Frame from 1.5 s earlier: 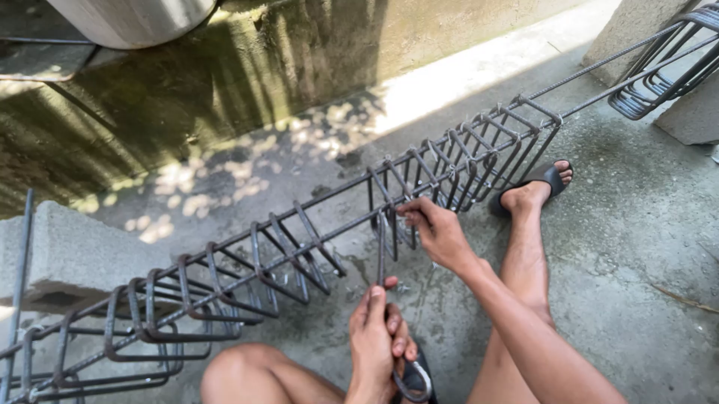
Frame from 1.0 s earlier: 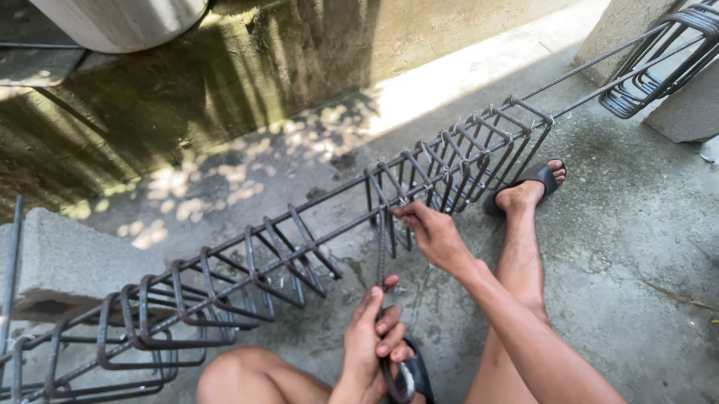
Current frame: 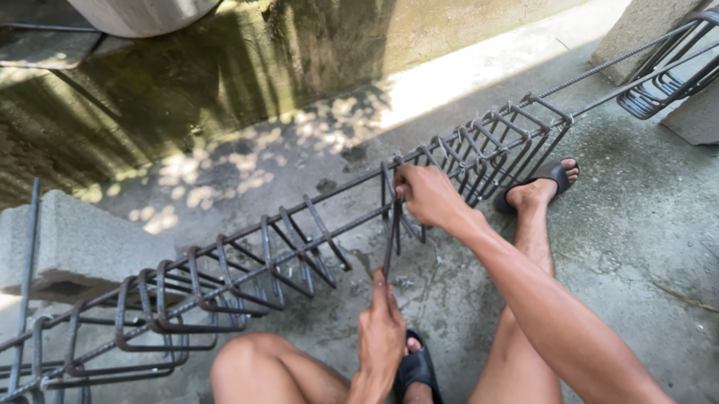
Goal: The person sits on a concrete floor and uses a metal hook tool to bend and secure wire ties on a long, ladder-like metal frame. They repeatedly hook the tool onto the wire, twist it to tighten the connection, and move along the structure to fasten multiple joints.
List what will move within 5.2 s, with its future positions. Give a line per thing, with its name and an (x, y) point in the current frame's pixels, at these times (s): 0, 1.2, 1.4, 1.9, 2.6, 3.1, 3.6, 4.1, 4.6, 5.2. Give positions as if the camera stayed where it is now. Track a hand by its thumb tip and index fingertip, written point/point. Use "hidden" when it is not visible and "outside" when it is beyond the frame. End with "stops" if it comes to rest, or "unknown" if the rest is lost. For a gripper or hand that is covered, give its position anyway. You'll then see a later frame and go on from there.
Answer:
metal hook tool with loop handle: (384, 283) (369, 283) (376, 284) (382, 288) (382, 297) (418, 305) (430, 298) (411, 304) (424, 311) (417, 312)
short tie wire: (398, 199) (392, 199) (395, 201) (391, 214) (391, 214) hidden hidden hidden (395, 214) (393, 208)
left hand: (390, 298)/(380, 272) (365, 288)/(381, 276) (377, 293)/(382, 275) (384, 295)/(391, 280) (384, 310)/(387, 289) (443, 334)/(421, 300) (525, 402)/(461, 311) (467, 384)/(440, 330) (460, 373)/(454, 324) (442, 377)/(446, 330)
right hand: (408, 190)/(402, 192) (397, 193)/(392, 190) (396, 194)/(391, 192) (389, 231)/(394, 185) (397, 221)/(395, 193) (394, 218)/(391, 197) (394, 220)/(398, 188) (396, 219)/(394, 192) (396, 217)/(393, 194) (400, 213)/(392, 199)

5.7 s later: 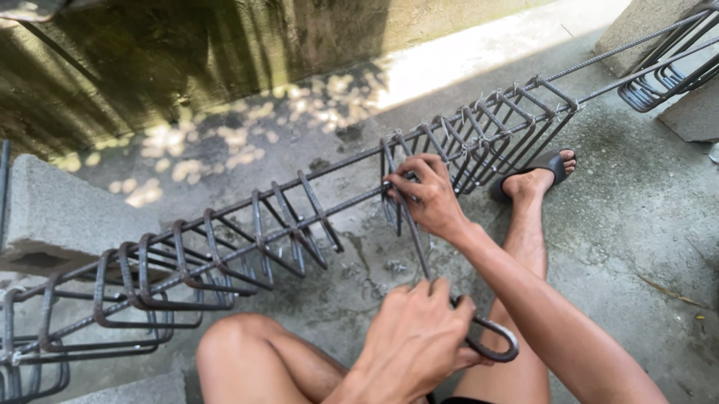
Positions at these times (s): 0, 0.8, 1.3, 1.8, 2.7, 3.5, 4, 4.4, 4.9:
metal hook tool with loop handle: (428, 281) (461, 246) (429, 274) (357, 213) (407, 275) (418, 292) (437, 285) (457, 287) (466, 273)
short tie wire: (388, 186) (384, 191) (370, 198) (380, 193) (397, 184) stops
left hand: (482, 355)/(453, 315) (585, 276)/(537, 289) (529, 345)/(501, 336) (370, 210)/(365, 241) (425, 331)/(402, 331) (437, 363)/(437, 343) (459, 352)/(446, 347) (485, 353)/(512, 313) (516, 353)/(507, 346)
right hand: (389, 192)/(387, 181) (389, 199)/(386, 185) (389, 200)/(378, 188) (389, 198)/(383, 189) (387, 207)/(396, 181) (397, 191)/(392, 207) (393, 198)/(394, 206) (407, 190)/(404, 196) (409, 189)/(402, 198)

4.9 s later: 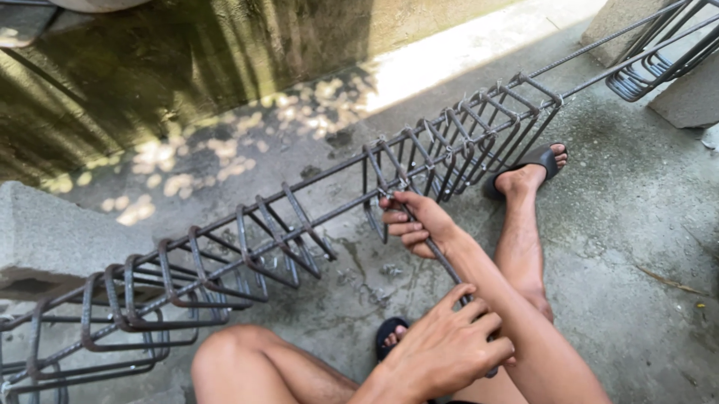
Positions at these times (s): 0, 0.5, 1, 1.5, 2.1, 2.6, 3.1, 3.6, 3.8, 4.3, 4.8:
metal hook tool with loop handle: (454, 277) (457, 270) (456, 274) (454, 269) (451, 269) (444, 271) (426, 289) (389, 244) (391, 218) (390, 218) (397, 220)
left hand: (506, 357)/(498, 350) (513, 342)/(519, 326) (515, 328)/(513, 312) (514, 329)/(513, 315) (511, 329)/(507, 311) (506, 324)/(494, 302) (450, 379)/(424, 302) (401, 290)/(386, 256) (394, 257)/(386, 228) (400, 250)/(386, 224) (411, 244)/(393, 224)
right hand: (397, 194)/(390, 203) (394, 206)/(384, 204) (382, 207)/(407, 203) (382, 202)/(388, 203) (379, 204)/(398, 207) (380, 204)/(401, 198) (407, 195)/(397, 211) (410, 209)/(376, 222) (433, 223)/(405, 234) (446, 263)/(429, 270) (441, 270)/(428, 279)

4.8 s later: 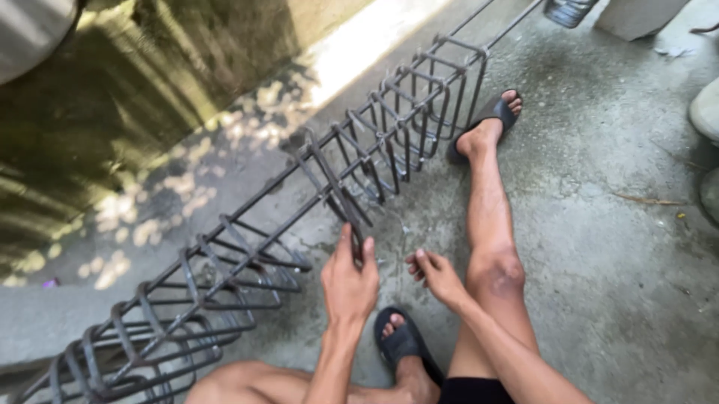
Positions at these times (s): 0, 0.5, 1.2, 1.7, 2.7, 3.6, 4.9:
metal hook tool with loop handle: (352, 222) (385, 301) (369, 255) (357, 280) (353, 230) (330, 182) (248, 160)
left hand: (370, 243)/(349, 227) (398, 330)/(383, 303) (383, 259)/(378, 245) (370, 306)/(374, 290) (367, 243)/(368, 223) (348, 187)/(345, 185) (247, 165)/(245, 179)
right hand: (419, 252)/(410, 263) (422, 254)/(410, 264) (420, 258)/(409, 268) (417, 259)/(407, 268) (414, 262)/(408, 270) (408, 267)/(406, 276) (408, 268)/(407, 276)

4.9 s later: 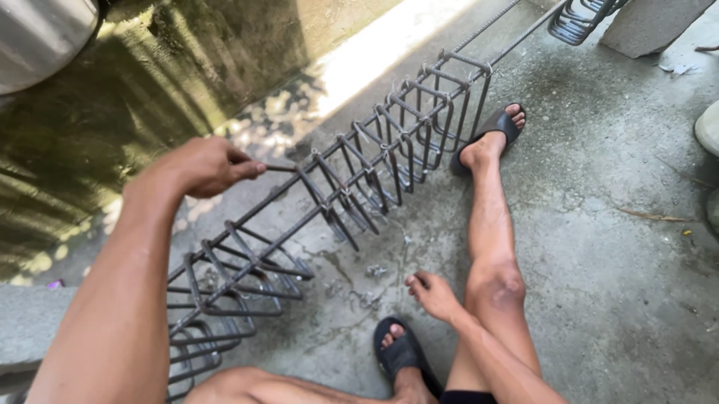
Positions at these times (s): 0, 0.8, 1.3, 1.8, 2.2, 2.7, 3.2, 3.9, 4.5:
metal hook tool with loop handle: (256, 167) (276, 160) (288, 156) (243, 203) (255, 279) (257, 290) (270, 281) (355, 353) (399, 374)
short tie wire: hidden hidden hidden hidden hidden hidden hidden (374, 346) (383, 368)
left hand: (255, 172)/(253, 185) (273, 124)/(260, 134) (291, 159)/(266, 160) (246, 214)/(236, 216) (258, 305)/(253, 299) (259, 319)/(276, 316) (277, 307)/(290, 302) (383, 380)/(368, 361) outside/(389, 383)
right hand: (410, 280)/(409, 288) (411, 283)/(411, 291) (411, 286)/(411, 292) (413, 294)/(416, 297) (416, 295)/(421, 297) (408, 249)/(404, 229) (414, 247)/(411, 245) (373, 343)/(369, 337) (359, 331)/(385, 365)

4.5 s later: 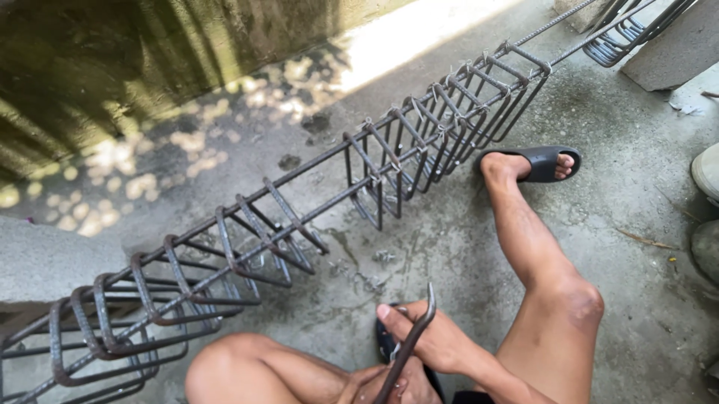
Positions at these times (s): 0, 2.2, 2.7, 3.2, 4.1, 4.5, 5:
metal hook tool with loop handle: (401, 359) (284, 217) (294, 219) (300, 221) (273, 105) (302, 136) (280, 170)
short tie wire: (395, 351) hidden hidden hidden (391, 45) stops
left hand: (385, 389)/(390, 367) (276, 277)/(272, 284) unknown
right hand: (386, 311)/(409, 348) (364, 384)/(370, 374) unknown

